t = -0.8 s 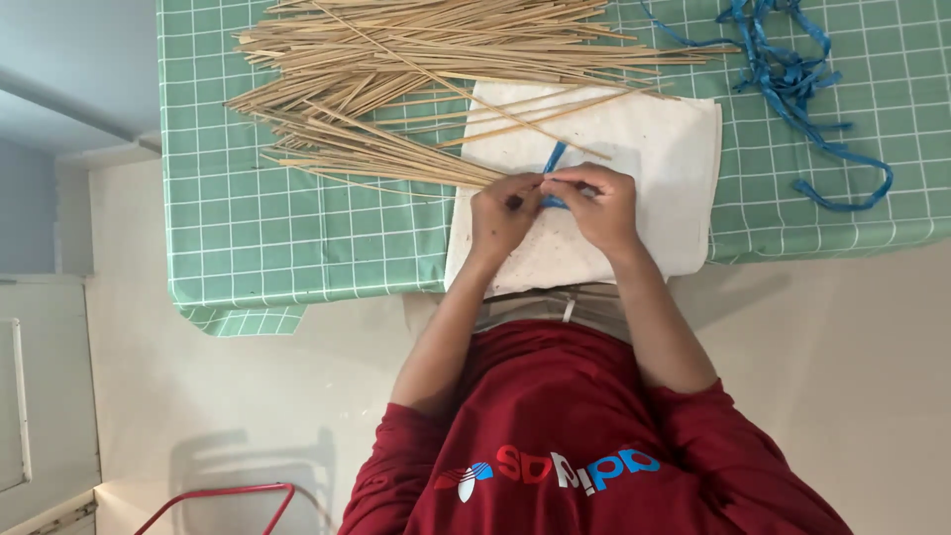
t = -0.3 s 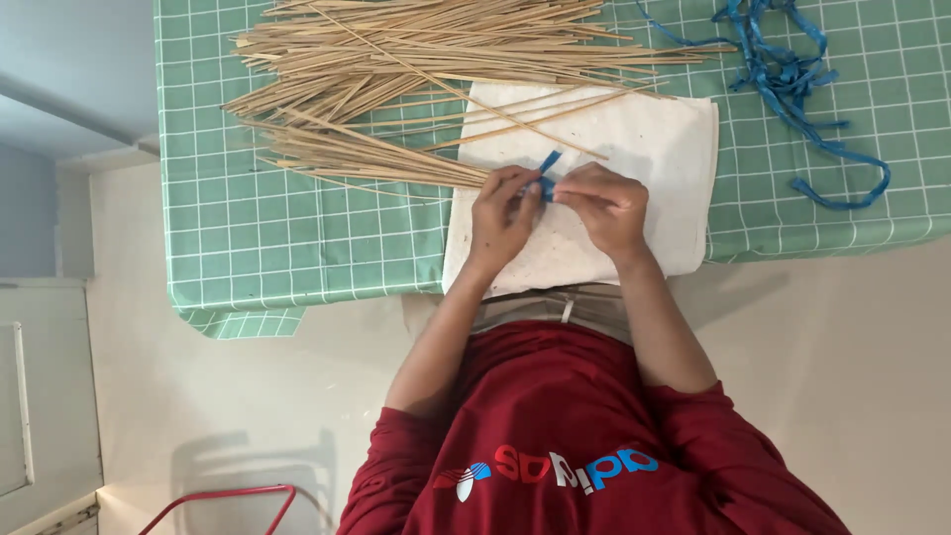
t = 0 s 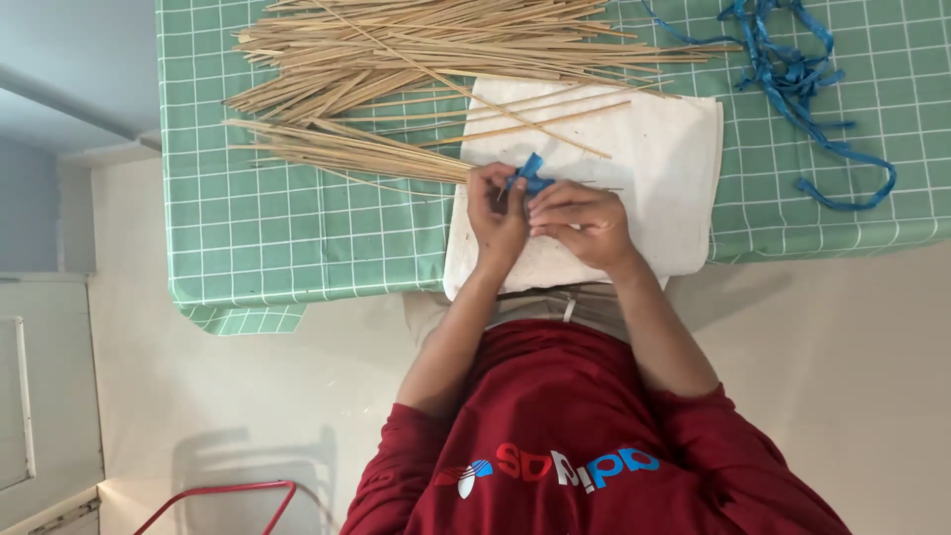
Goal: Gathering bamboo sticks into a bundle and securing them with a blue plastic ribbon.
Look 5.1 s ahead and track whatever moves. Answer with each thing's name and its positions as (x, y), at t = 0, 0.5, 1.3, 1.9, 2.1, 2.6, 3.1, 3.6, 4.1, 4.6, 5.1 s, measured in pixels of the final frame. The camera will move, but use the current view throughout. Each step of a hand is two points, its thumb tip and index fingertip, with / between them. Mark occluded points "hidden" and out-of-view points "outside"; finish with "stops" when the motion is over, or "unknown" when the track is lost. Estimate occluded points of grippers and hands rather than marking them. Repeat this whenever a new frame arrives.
bundle of bamboo sticks: (431, 165) (431, 165) (432, 157) (432, 154) (428, 155) (424, 161) (426, 163) (425, 167) (417, 173) (440, 174) (452, 192)
short blue plastic ribbon: (532, 180) (543, 187) (567, 198) (565, 192) (562, 191) (563, 197) (563, 200) (560, 201) (546, 197) (573, 193) (574, 203)
left hand: (516, 179)/(505, 175) (535, 189)/(523, 196) (553, 187)/(545, 159) (561, 194)/(561, 187) (559, 194)/(535, 175) (555, 201)/(558, 190) (562, 197)/(553, 184) (562, 201)/(562, 182) (532, 184)/(523, 162) (519, 175)/(516, 163) (530, 188)/(558, 181)
right hand: (525, 229)/(529, 225) (555, 205)/(564, 184) (576, 173)/(586, 167) (571, 173)/(567, 167) (571, 183)/(558, 176) (563, 183)/(562, 177) (570, 176)/(570, 173) (564, 186)/(562, 184) (559, 186)/(554, 194) (603, 197)/(598, 202) (597, 204)/(595, 206)

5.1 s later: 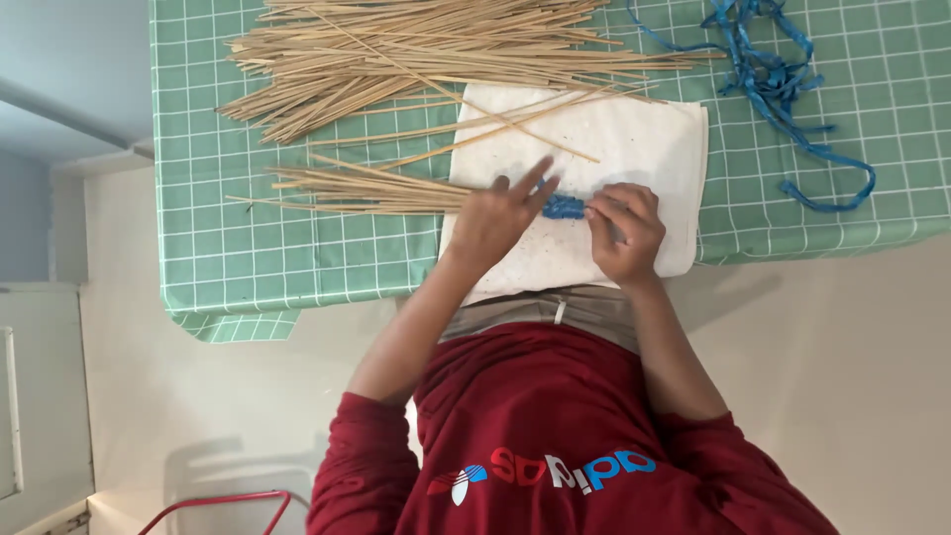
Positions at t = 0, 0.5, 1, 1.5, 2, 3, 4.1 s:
short blue plastic ribbon: (563, 207) (564, 206) (562, 203) (562, 203) (562, 203) (563, 207) (575, 188)
left hand: (520, 192)/(548, 185) (536, 189)/(532, 191) (533, 186)/(529, 182) (529, 186)/(534, 188) (543, 197)/(529, 201) (540, 189)/(528, 206) (515, 189)/(504, 176)
right hand: (587, 207)/(584, 208) (589, 215)/(584, 218) (589, 219)/(583, 217) (567, 206)/(581, 194) (563, 217)/(583, 232) (558, 236)/(585, 254) (612, 212)/(635, 191)

